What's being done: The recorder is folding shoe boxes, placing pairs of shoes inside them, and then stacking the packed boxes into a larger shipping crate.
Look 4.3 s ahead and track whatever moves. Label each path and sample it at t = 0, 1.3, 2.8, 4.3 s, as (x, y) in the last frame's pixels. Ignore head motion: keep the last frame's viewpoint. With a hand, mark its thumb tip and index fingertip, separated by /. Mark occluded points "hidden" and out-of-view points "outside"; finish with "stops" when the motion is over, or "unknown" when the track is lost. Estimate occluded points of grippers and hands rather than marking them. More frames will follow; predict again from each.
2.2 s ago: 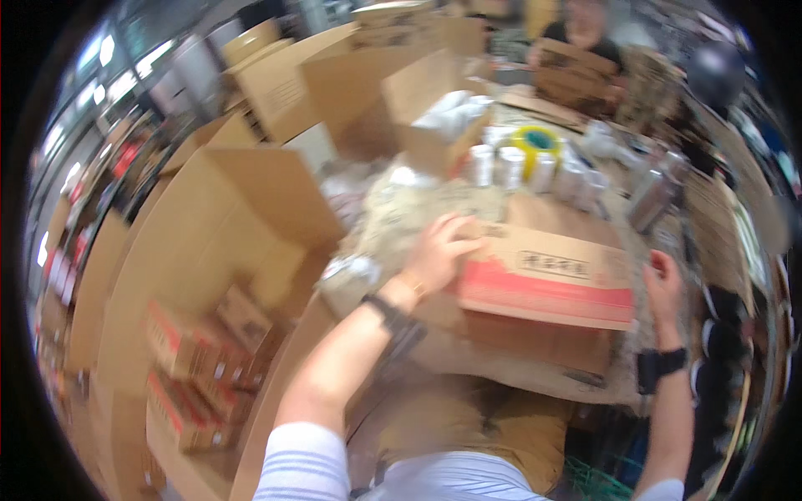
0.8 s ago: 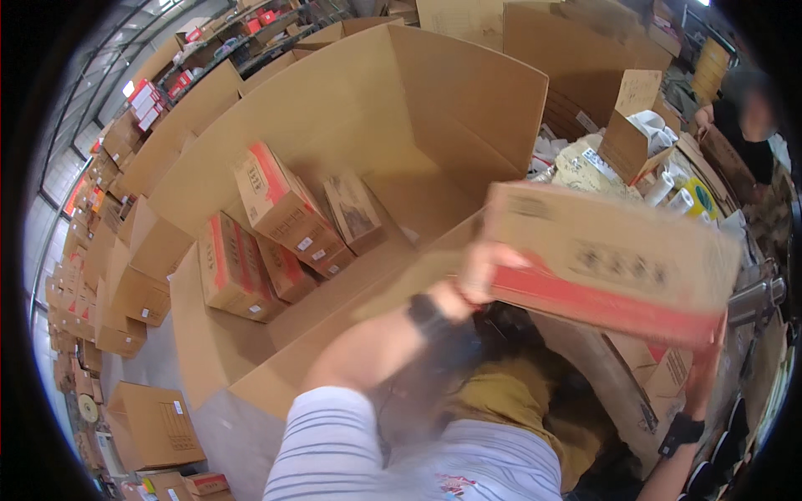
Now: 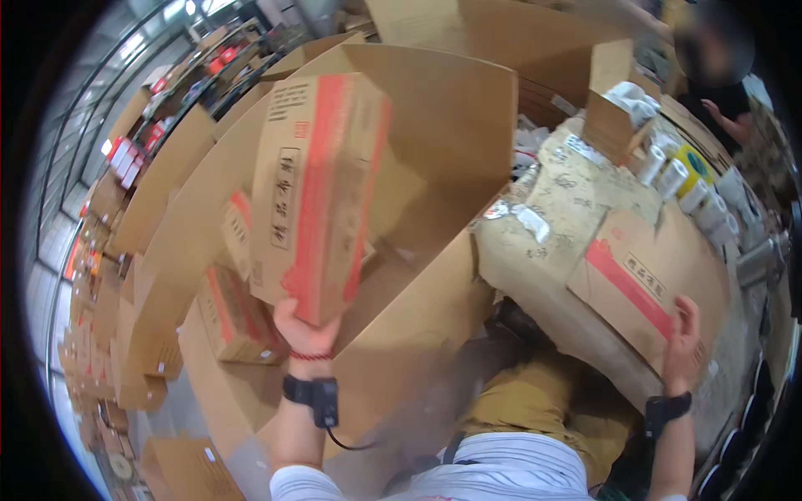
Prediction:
brown shoe box with red stripe: (316, 194) (250, 233) (524, 280) (573, 304)
brown shoe box with red stripe: (630, 278) (651, 262) stops
left hand: (289, 300)/(301, 262) (267, 248)/(223, 269) (489, 356)/(415, 287) (498, 350)/(455, 275)
right hand: (673, 317)/(680, 298) (696, 371)/(712, 354) (488, 375)/(542, 293) (504, 346)/(551, 271)

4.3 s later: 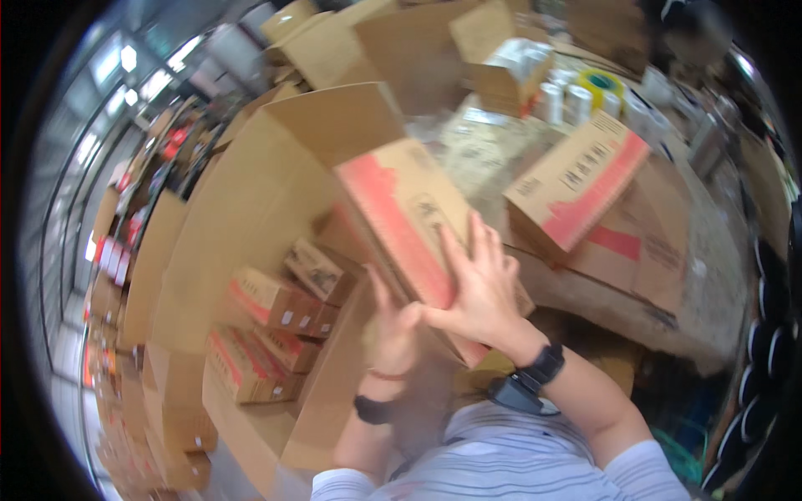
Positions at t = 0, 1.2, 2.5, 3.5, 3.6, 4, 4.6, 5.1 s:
brown shoe box with red stripe: (420, 238) (232, 277) (227, 283) (227, 283) (227, 283) hidden hidden hidden
brown shoe box with red stripe: (578, 185) (578, 185) (544, 197) (202, 290) (209, 280) (229, 255) hidden hidden
brown shoe box with red stripe, folded from flat: (633, 244) (633, 244) (633, 244) (633, 244) (633, 244) (633, 244) (610, 208) (628, 187)
left hand: (422, 308)/(378, 259) (265, 299)/(232, 299) (501, 280)/(497, 233) (208, 293)/(217, 289) (198, 283)/(196, 283) (464, 235)/(464, 209) (503, 221)/(478, 183) (580, 222)/(511, 142)
right hand: (432, 306)/(448, 227) (502, 329)/(496, 311) (571, 276)/(566, 235) (499, 331)/(491, 305) (503, 322)/(495, 297) (604, 287)/(612, 260) (642, 312)/(665, 285) (684, 318)/(706, 285)

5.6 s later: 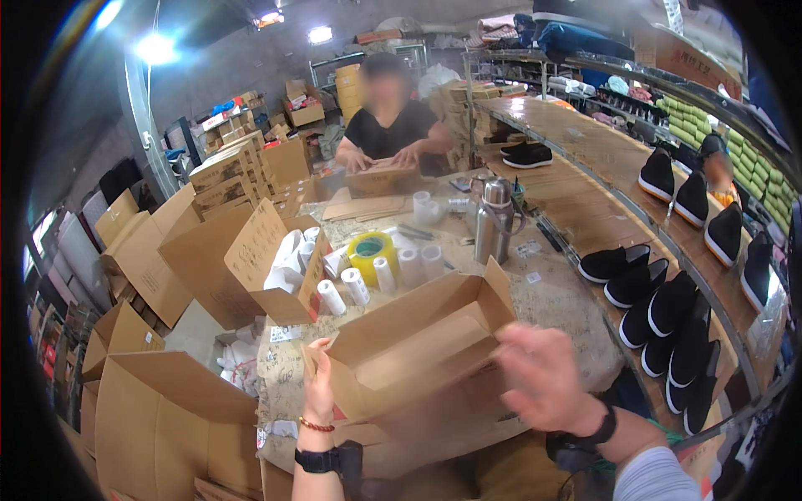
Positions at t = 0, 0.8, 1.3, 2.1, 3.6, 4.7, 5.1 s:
brown shoe box with red stripe, folded from flat: (411, 344) (420, 361) (444, 364) (447, 373) (434, 357) (446, 353) (468, 373)
pair of black cloth shoes: (692, 349) (692, 349) (692, 349) (667, 340) (437, 363) hidden hidden
left hand: (324, 353)/(331, 343) (376, 373)/(362, 338) (399, 379)/(391, 348) (416, 382)/(415, 351) (398, 366)/(339, 335) (415, 413)/(411, 349) (410, 412)/(365, 383)
right hand: (505, 382)/(503, 344) (483, 334)/(476, 292) (585, 314)/(589, 293) (682, 324)/(681, 330) (510, 311)/(512, 293) (500, 372)/(463, 325) (553, 331)/(530, 323)

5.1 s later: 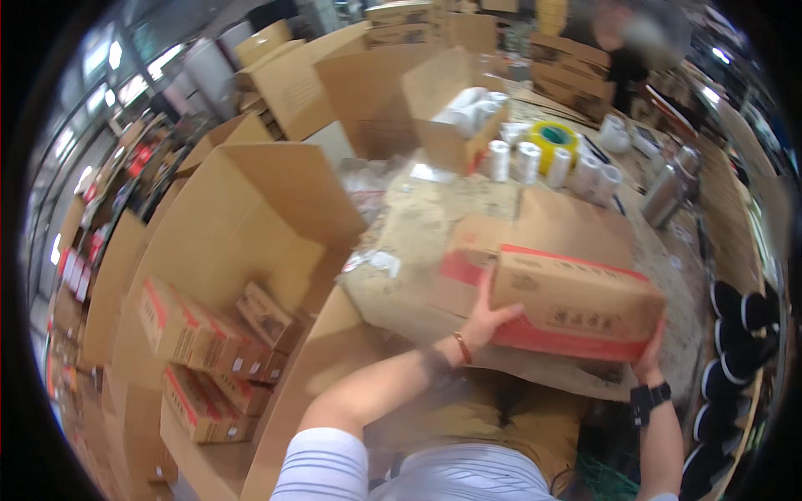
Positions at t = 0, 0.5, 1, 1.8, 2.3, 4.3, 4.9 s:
brown shoe box with red stripe, folded from flat: (574, 304) (318, 274) (159, 408) (170, 397) (176, 393) hidden hidden
brown shoe box with red stripe, folded from flat: (551, 229) (551, 229) (551, 229) (551, 229) (551, 229) (565, 272) (559, 260)
left hand: (521, 306)/(493, 254) (204, 401)/(198, 355) (165, 445)/(174, 436) (169, 421)/(177, 419) (168, 422)/(179, 416) (516, 226)/(510, 214) (527, 264)/(507, 187)
right hand: (666, 318)/(651, 296) (576, 264)/(562, 248) (555, 270)/(553, 256) (548, 278)/(548, 263) (546, 280)/(546, 263) (670, 365)/(681, 337) (651, 253)/(655, 235)

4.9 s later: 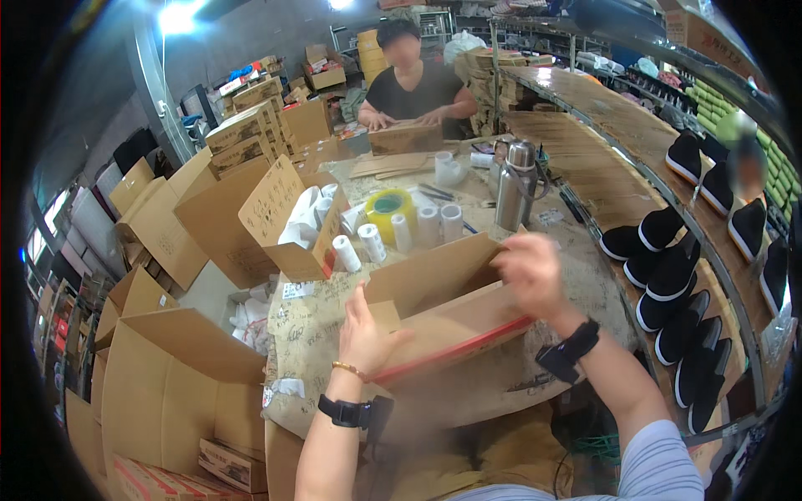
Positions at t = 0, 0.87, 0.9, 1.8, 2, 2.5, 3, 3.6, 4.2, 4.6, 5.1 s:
brown shoe box with red stripe, folded from flat: (441, 311) (468, 318) (467, 319) (470, 318) (463, 326) (447, 314) (447, 314) (453, 306) (454, 330) (463, 338) (249, 427)
pair of black cloth shoes: (668, 247) (668, 247) (668, 247) (654, 245) (643, 267) (610, 325) (555, 323) (456, 322) hidden hidden hidden
left hand: (406, 334)/(356, 280) (414, 339)/(401, 305) (425, 343)/(413, 311) (432, 345)/(422, 311) (417, 341)/(416, 313) (457, 371)/(464, 351) (447, 351)/(466, 336) (414, 323)/(355, 278) (438, 362)/(438, 300) (442, 357)/(398, 313) outside/(235, 488)
right hand: (510, 267)/(504, 251) (557, 289)/(559, 270) (567, 284)/(567, 270) (675, 224)/(673, 227) (680, 325)/(671, 325) (585, 346)/(574, 336) (593, 317)/(572, 304) (518, 297)/(533, 265) (525, 337)/(494, 283) (564, 301)/(563, 273) (452, 300)/(437, 275)

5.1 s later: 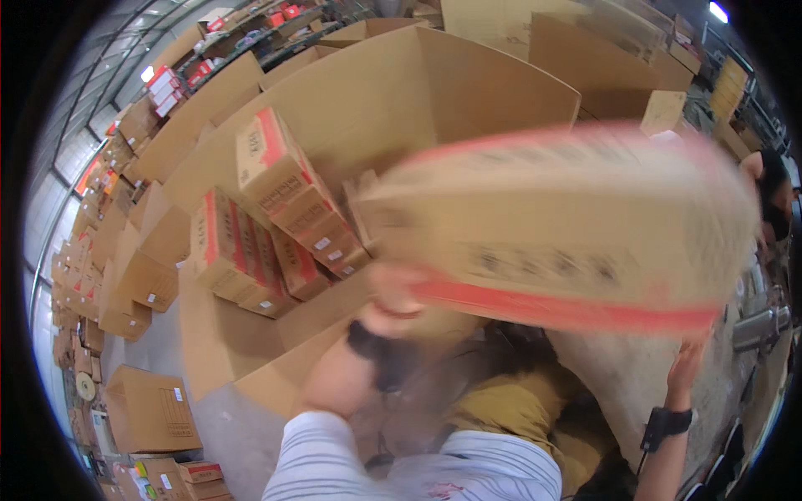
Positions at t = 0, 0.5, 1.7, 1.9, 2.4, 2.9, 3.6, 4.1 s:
brown shoe box with red stripe, folded from flat: (551, 232) (219, 219) (280, 267) (297, 256) hidden hidden hidden hidden
left hand: (416, 289)/(431, 250) (233, 263)/(241, 250) (280, 275)/(295, 275) (288, 277)/(301, 275) (307, 239)/(313, 223) (558, 440)/(587, 442) (588, 489)/(603, 494) (591, 484)/(608, 488)
right hand: (710, 335)/(709, 307) (674, 311)/(673, 296) (656, 315)/(657, 303) (665, 324)/(668, 312) (635, 312)/(647, 299) (611, 445)/(614, 438) outside outside

